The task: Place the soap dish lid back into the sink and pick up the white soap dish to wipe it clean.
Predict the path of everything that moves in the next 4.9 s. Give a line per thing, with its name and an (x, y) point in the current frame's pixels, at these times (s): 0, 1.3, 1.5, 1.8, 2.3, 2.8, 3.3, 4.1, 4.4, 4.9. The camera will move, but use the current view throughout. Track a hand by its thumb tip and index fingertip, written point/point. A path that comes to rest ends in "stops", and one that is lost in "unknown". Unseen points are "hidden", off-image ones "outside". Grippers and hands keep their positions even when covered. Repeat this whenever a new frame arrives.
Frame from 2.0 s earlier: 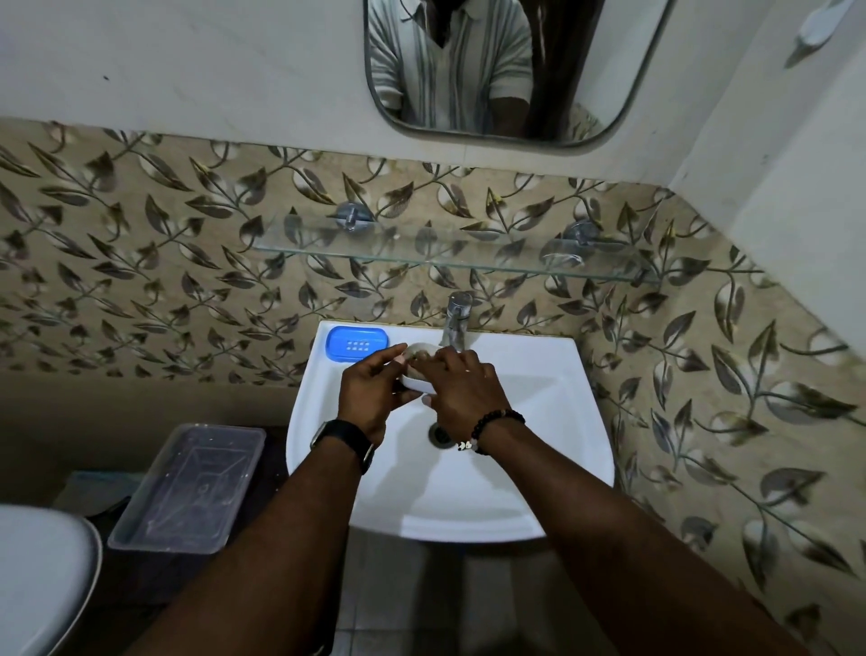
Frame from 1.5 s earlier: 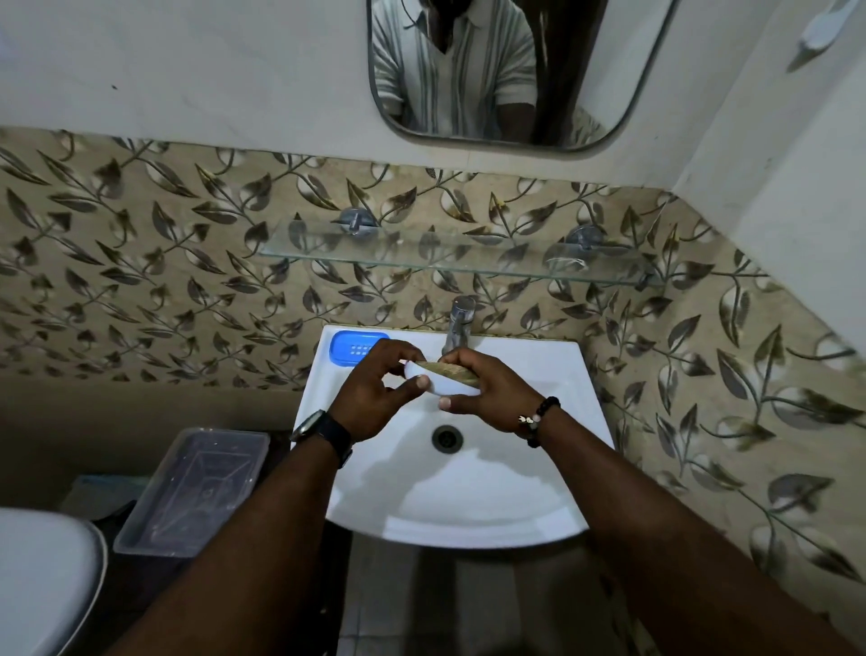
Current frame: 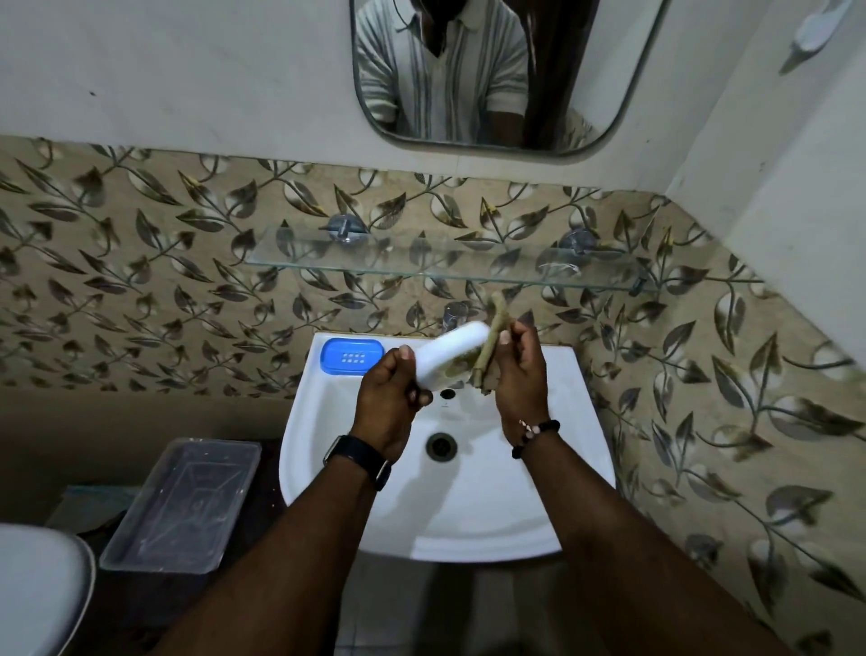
white soap dish lid with yellow pattern: (448, 350) (461, 324) (466, 334) (462, 341) (466, 352) (477, 352) (485, 370) (465, 368) (462, 373) (464, 387)
olive-green scouring sponge: (489, 344) (477, 380) (509, 351) (479, 327) (490, 334) (508, 342) (519, 397) (484, 360) (466, 375) (469, 362)
left hand: (410, 348)/(421, 366) (457, 339)/(459, 327) (416, 321)/(445, 322) (448, 335)/(466, 330) (429, 345)/(455, 338) (445, 343)/(456, 364) (466, 391)/(472, 376) (438, 362)/(453, 375) (438, 373)/(453, 382) (448, 374)/(465, 387)
right hand: (503, 333)/(495, 327) (510, 340)/(470, 342) (528, 320)/(511, 338) (493, 332)/(489, 314) (504, 334)/(504, 318) (526, 319)/(509, 341) (511, 373)/(502, 370) (499, 383)/(497, 364) (496, 385)/(476, 369) (484, 374)/(482, 358)

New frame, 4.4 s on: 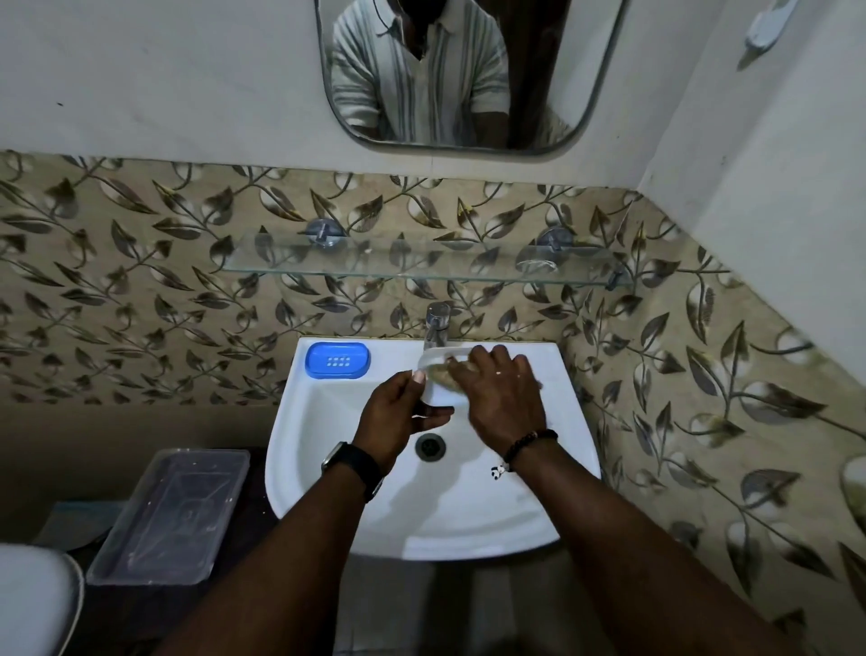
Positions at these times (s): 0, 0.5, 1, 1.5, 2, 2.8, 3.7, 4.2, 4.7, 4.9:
white soap dish lid with yellow pattern: (444, 372) (446, 385) (430, 354) (422, 357) (441, 352) (407, 384) (401, 404) (394, 383) (399, 371) (397, 368)
olive-green scouring sponge: (448, 373) (449, 360) (446, 363) (423, 383) (524, 338) (458, 424) (441, 444) (417, 420) (409, 404) (406, 401)
left hand: (420, 372)/(436, 381) (429, 373)/(447, 385) (399, 353)/(418, 362) (410, 366)/(429, 378) (397, 347)/(416, 358) (369, 374)/(373, 382) (366, 409)/(362, 410) (365, 388)/(359, 387) (372, 375)/(367, 378) (369, 373)/(366, 376)
right hand: (477, 382)/(458, 367) (465, 372)/(463, 356) (473, 354)/(463, 358) (435, 380)/(418, 369) (531, 336)/(517, 322) (445, 387)/(446, 411) (427, 419)/(426, 435) (408, 409)/(407, 412) (407, 396)/(406, 402) (411, 388)/(407, 396)

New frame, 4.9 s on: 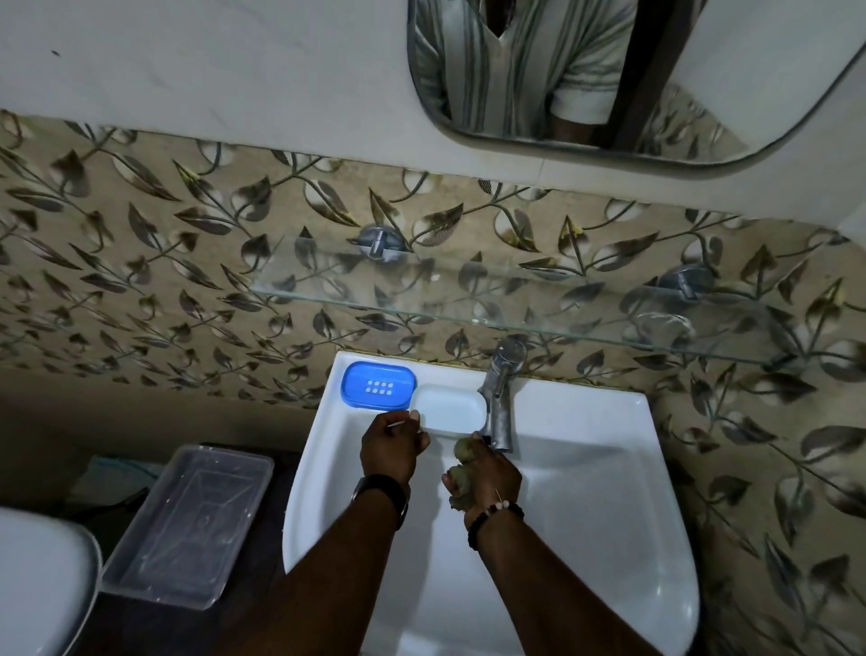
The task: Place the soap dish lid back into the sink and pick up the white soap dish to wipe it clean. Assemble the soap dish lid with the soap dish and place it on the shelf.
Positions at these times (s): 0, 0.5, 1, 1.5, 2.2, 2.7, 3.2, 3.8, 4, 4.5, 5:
white soap dish lid with yellow pattern: (448, 410) (445, 394) (446, 393) (446, 393) (446, 393) (446, 393) (446, 393) (446, 393) (446, 393) (436, 386) (418, 412)
olive-green scouring sponge: (461, 476) (455, 451) (454, 474) (547, 545) (627, 444) (612, 417) (612, 409) (617, 421) stops
left hand: (414, 412)/(410, 414) (417, 408)/(412, 411) (434, 448)/(440, 455) (529, 519)/(528, 510) (605, 430)/(607, 447) (594, 433)/(596, 408) (601, 460)/(615, 436) (495, 542)/(499, 508) (443, 503)/(438, 482) (406, 459)/(403, 443) (388, 449)/(386, 429)
right hand: (463, 440)/(458, 450) (468, 419)/(485, 401) (451, 452)/(448, 446) (552, 528)/(549, 507) (641, 446)/(663, 452) (644, 410)/(649, 383) (598, 467)/(608, 424) (498, 561)/(484, 523) (449, 516)/(441, 480) (451, 421)/(440, 410) (429, 451)/(416, 444)

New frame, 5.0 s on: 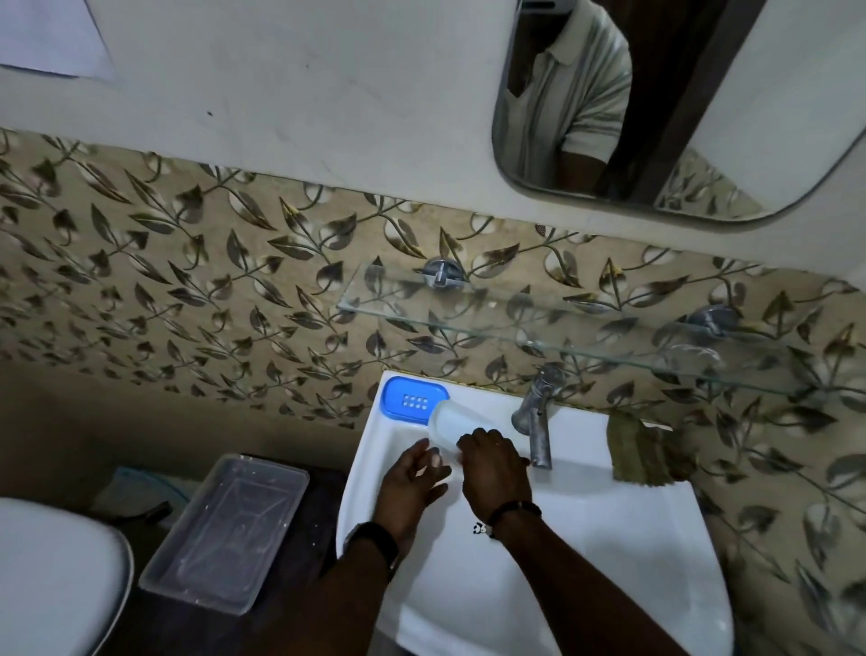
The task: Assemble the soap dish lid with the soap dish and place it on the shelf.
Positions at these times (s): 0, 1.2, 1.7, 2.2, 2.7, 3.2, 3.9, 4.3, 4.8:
white soap dish lid with yellow pattern: (463, 427) (400, 462) (396, 459) (423, 427) (459, 437) (477, 451) (484, 447) (487, 441) (494, 440)
blue slotted soap dish: (414, 400) (406, 400) (416, 386) (453, 411) (489, 429) (505, 444) (512, 436) (518, 436) (522, 439)
left hand: (438, 458)/(433, 442) (397, 472)/(405, 446) (392, 456)/(395, 437) (437, 426)/(436, 410) (492, 441)/(472, 407) (514, 466)/(487, 419) (516, 449)/(490, 415) (514, 445)/(488, 407) (523, 446)/(503, 407)
right hand: (475, 463)/(462, 456) (411, 426)/(419, 370) (407, 424)/(430, 367) (444, 430)/(448, 409) (484, 454)/(486, 408) (502, 470)/(504, 422) (510, 458)/(508, 415) (519, 455)/(518, 413) (517, 463)/(519, 416)

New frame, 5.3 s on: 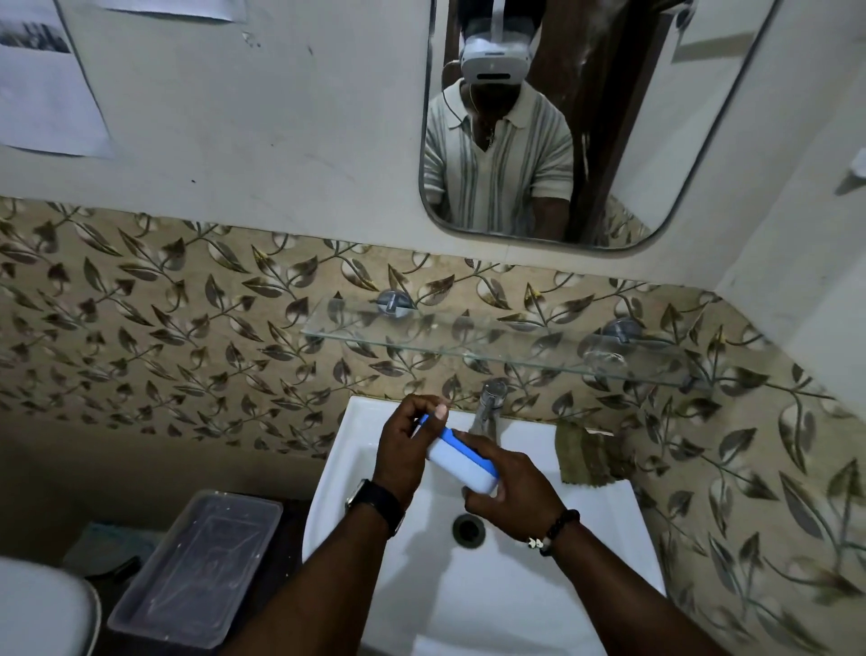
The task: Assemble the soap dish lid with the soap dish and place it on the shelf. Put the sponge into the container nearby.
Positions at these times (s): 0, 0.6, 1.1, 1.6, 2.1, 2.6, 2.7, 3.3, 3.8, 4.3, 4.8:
white soap dish lid with yellow pattern: (459, 465) (489, 441) (525, 406) (511, 377) (519, 332) (510, 315) stops
blue slotted soap dish: (461, 448) (499, 404) (521, 444) (506, 411) (517, 365) (507, 343) stops
left hand: (445, 407)/(443, 418) (450, 378)/(469, 408) (489, 396)/(496, 379) (466, 364)/(473, 363) (498, 353)/(481, 323) (496, 325)/(481, 306) (496, 325)/(481, 307) (494, 332)/(469, 309) (568, 396)/(559, 376) (584, 459)/(585, 444) (570, 444)/(559, 444)
right hand: (463, 493)/(452, 431) (519, 424)/(522, 398) (573, 379)/(550, 391) (523, 411)/(548, 368) (533, 367)/(560, 321) (521, 338)/(544, 303) (519, 340)/(540, 306) (519, 348)/(549, 313) (579, 373)/(620, 346) (631, 442)/(642, 434) (603, 461)/(619, 447)

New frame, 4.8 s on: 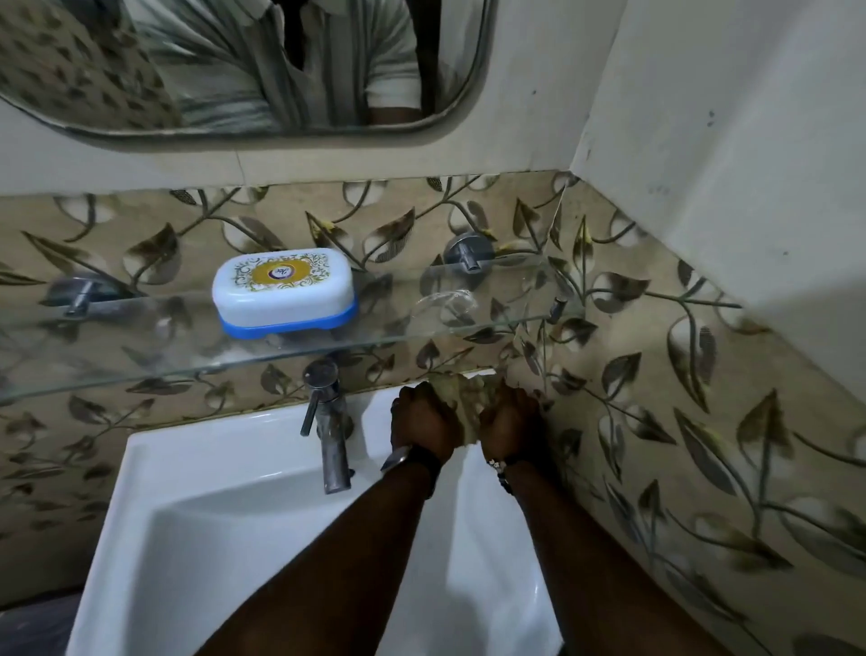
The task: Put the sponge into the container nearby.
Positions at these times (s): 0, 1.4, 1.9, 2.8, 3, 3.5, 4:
olive-green scouring sponge: (467, 402) hidden hidden outside outside outside outside
left hand: (445, 404)/(434, 405) (306, 463)/(288, 427) outside outside outside outside outside
right hand: (487, 411)/(502, 385) (384, 426)/(394, 419) outside outside outside outside outside

